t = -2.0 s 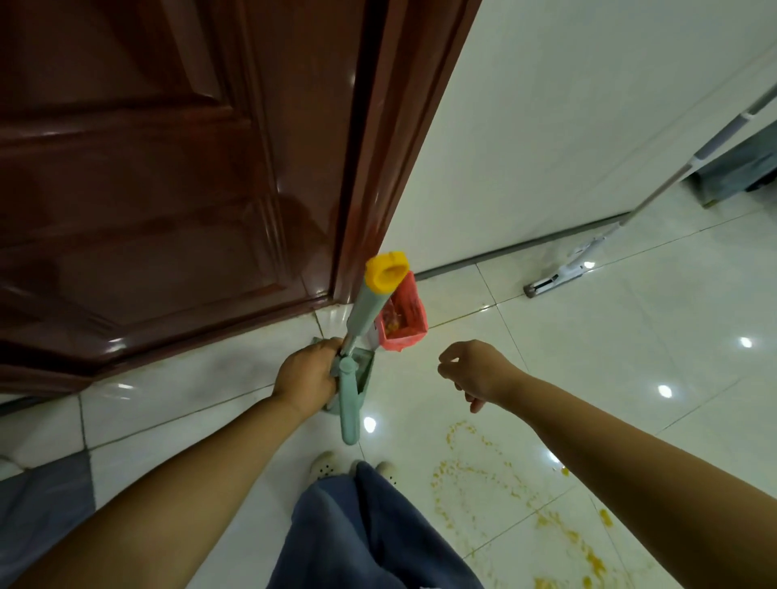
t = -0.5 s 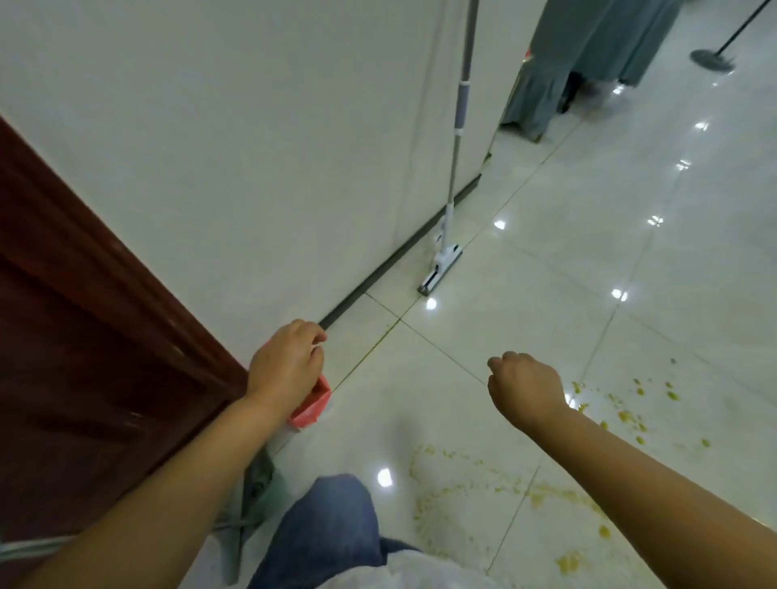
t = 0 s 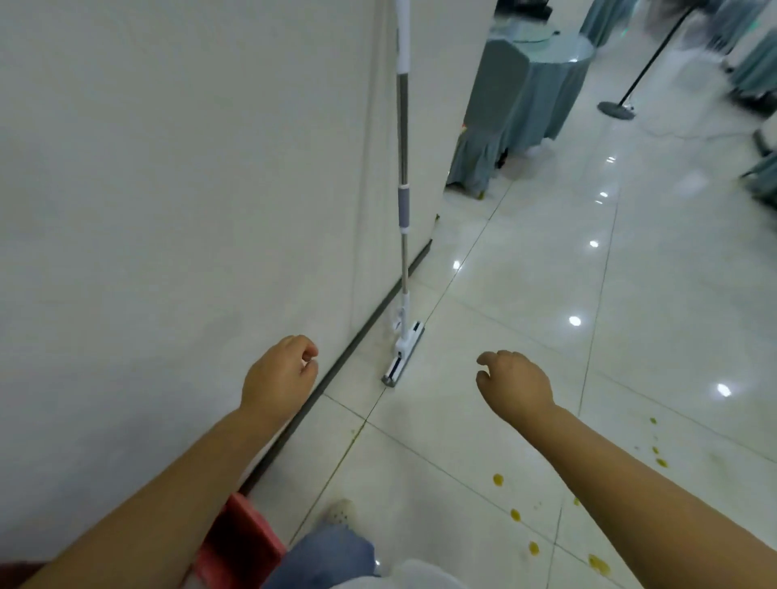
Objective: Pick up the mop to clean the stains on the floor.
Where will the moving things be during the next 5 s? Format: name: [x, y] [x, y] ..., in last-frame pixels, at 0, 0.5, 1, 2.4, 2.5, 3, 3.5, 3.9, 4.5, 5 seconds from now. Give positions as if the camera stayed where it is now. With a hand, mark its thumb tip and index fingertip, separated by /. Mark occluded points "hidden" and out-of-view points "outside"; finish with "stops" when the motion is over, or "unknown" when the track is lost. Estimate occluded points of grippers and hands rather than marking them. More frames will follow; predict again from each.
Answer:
white sponge mop with steel pole: [404, 209] [404, 209] [394, 224] [487, 442] [485, 463] outside outside outside outside outside
left hand: [310, 358]/[314, 354] [370, 205]/[370, 206] [391, 196]/[391, 198] [449, 446]/[448, 443] [460, 481]/[460, 469] outside outside outside outside unknown
right hand: [488, 367]/[483, 360] [451, 190]/[444, 188] [399, 118]/[405, 124] [570, 501]/[561, 503] [572, 559]/[562, 560] outside outside outside unknown

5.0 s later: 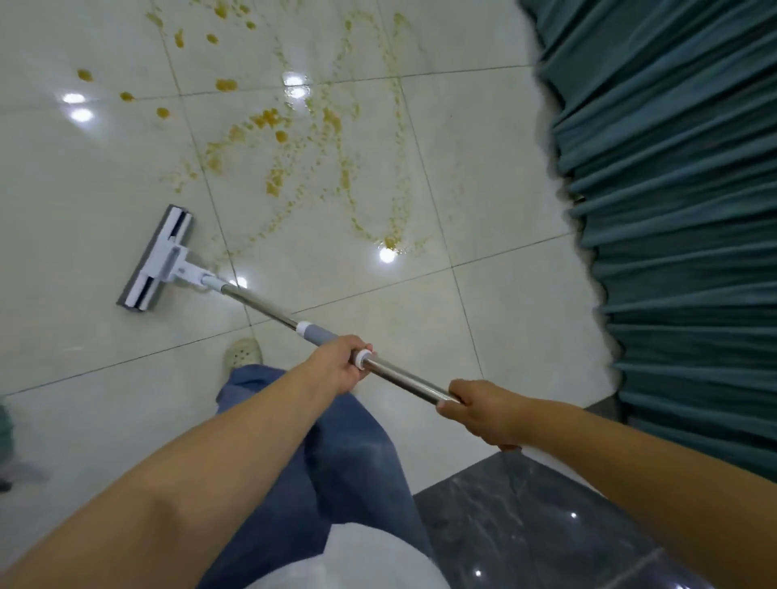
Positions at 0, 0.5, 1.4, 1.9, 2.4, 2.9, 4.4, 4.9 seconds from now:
white sponge mop with steel pole: [319, 336] outside [423, 298] [448, 289] [186, 102] [109, 31] [293, 26] [316, 65]
left hand: [367, 349]/[362, 345] [61, 214]/[60, 224] [440, 297]/[439, 300] [467, 299]/[470, 303] [227, 130]/[227, 134] [151, 71]/[159, 86] [313, 68]/[312, 68] [335, 103]/[330, 109]
right hand: [433, 401]/[448, 412] [90, 262]/[118, 284] [546, 343]/[557, 350] [569, 357]/[581, 367] [271, 162]/[281, 180] [174, 85]/[184, 106] [344, 89]/[349, 114] [372, 128]/[372, 157]

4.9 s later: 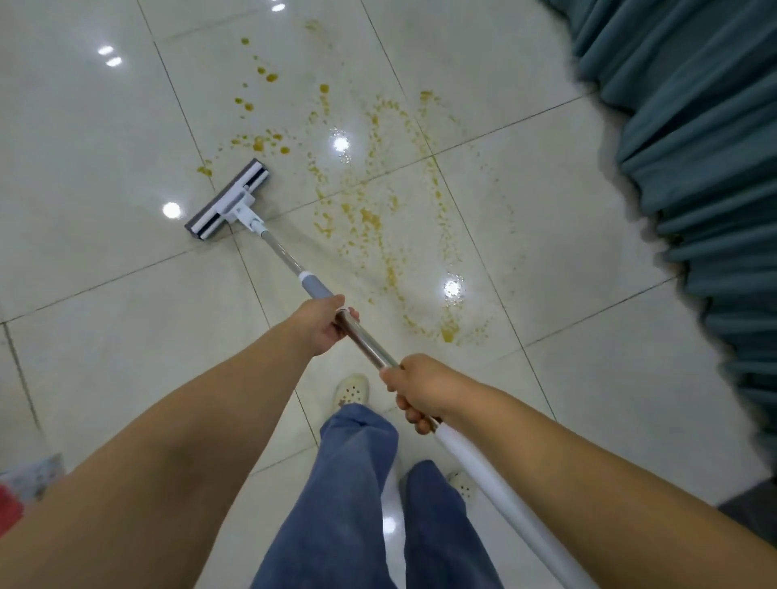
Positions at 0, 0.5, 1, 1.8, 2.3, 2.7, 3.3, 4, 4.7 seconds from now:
white sponge mop with steel pole: [316, 288] [603, 558] [643, 534] [472, 257] [674, 468] outside [718, 387] [718, 344] outside
left hand: [345, 301]/[342, 305] [632, 576]/[624, 573] [656, 545]/[650, 541] [475, 268]/[464, 276] [674, 470]/[671, 476] outside [693, 389]/[690, 395] [697, 355]/[684, 359] outside
right hand: [381, 370]/[388, 392] outside outside [522, 344]/[532, 364] outside outside outside outside outside

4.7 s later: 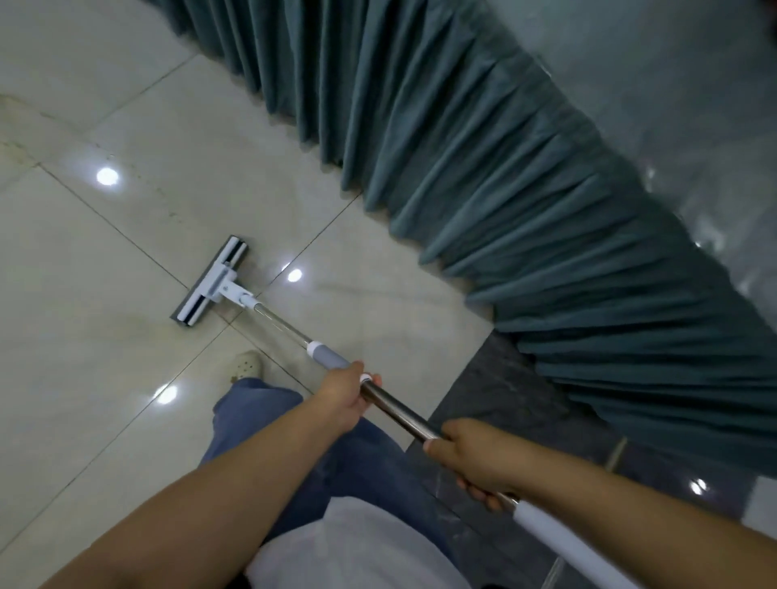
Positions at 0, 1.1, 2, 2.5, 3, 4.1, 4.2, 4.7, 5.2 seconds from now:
white sponge mop with steel pole: [329, 358] [20, 71] [378, 300] [279, 277] [326, 360] [280, 278] [218, 243] [12, 160] [235, 284]
left hand: [362, 364]/[363, 370] [77, 106]/[79, 119] [406, 309]/[404, 314] [326, 268]/[326, 283] [375, 343]/[370, 355] [319, 271]/[314, 280] [261, 242]/[257, 248] [73, 178]/[71, 184] [280, 289]/[273, 292]
right hand: [426, 442]/[445, 462] [69, 115]/[75, 127] [474, 353]/[492, 365] [428, 349]/[427, 340] [475, 453]/[482, 444] [386, 327]/[394, 342] [318, 290]/[326, 303] [103, 215]/[102, 222] [335, 331]/[345, 342]

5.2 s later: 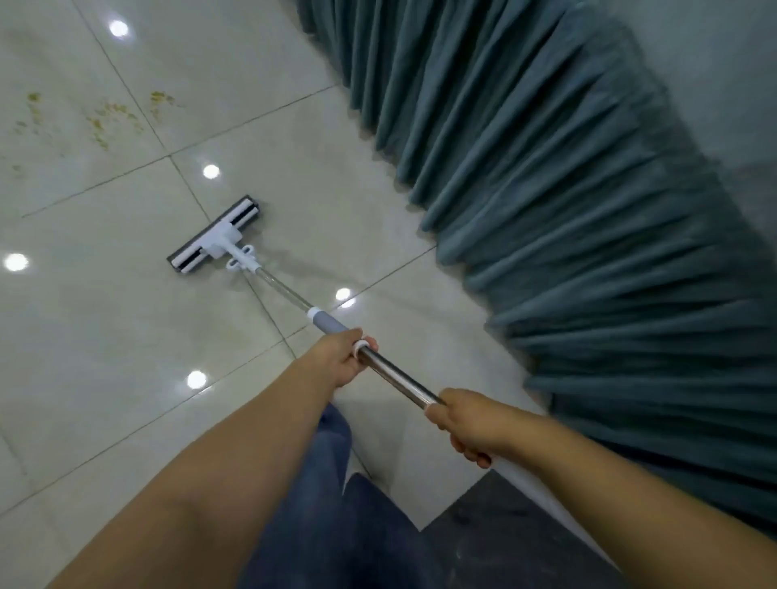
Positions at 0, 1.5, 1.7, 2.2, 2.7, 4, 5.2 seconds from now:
white sponge mop with steel pole: [329, 324] outside [2, 299] outside outside outside outside
left hand: [365, 336]/[359, 337] [44, 267]/[32, 273] [81, 305]/[81, 312] outside outside outside outside
right hand: [427, 408]/[438, 426] outside/[26, 353] [41, 378]/[75, 405] outside outside outside outside

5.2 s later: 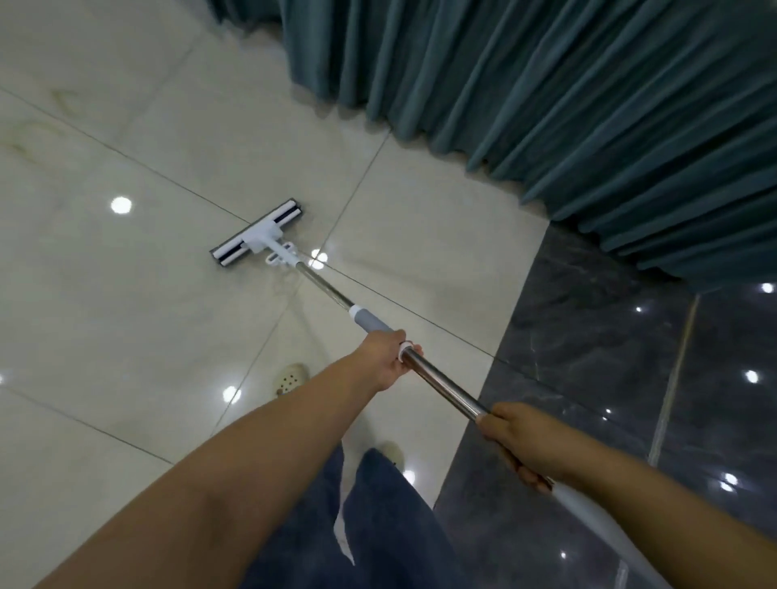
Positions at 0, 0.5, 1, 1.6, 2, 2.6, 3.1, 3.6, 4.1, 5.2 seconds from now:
white sponge mop with steel pole: [371, 323] [171, 165] [248, 275] [453, 567] [226, 566] outside outside outside outside outside
left hand: [407, 337]/[405, 338] [213, 189]/[218, 195] [285, 290]/[284, 293] [497, 562]/[494, 568] [294, 526]/[286, 533] outside outside outside outside outside
right hand: [474, 415]/[489, 441] [228, 227]/[240, 244] [319, 353]/[329, 373] outside outside outside outside outside outside outside

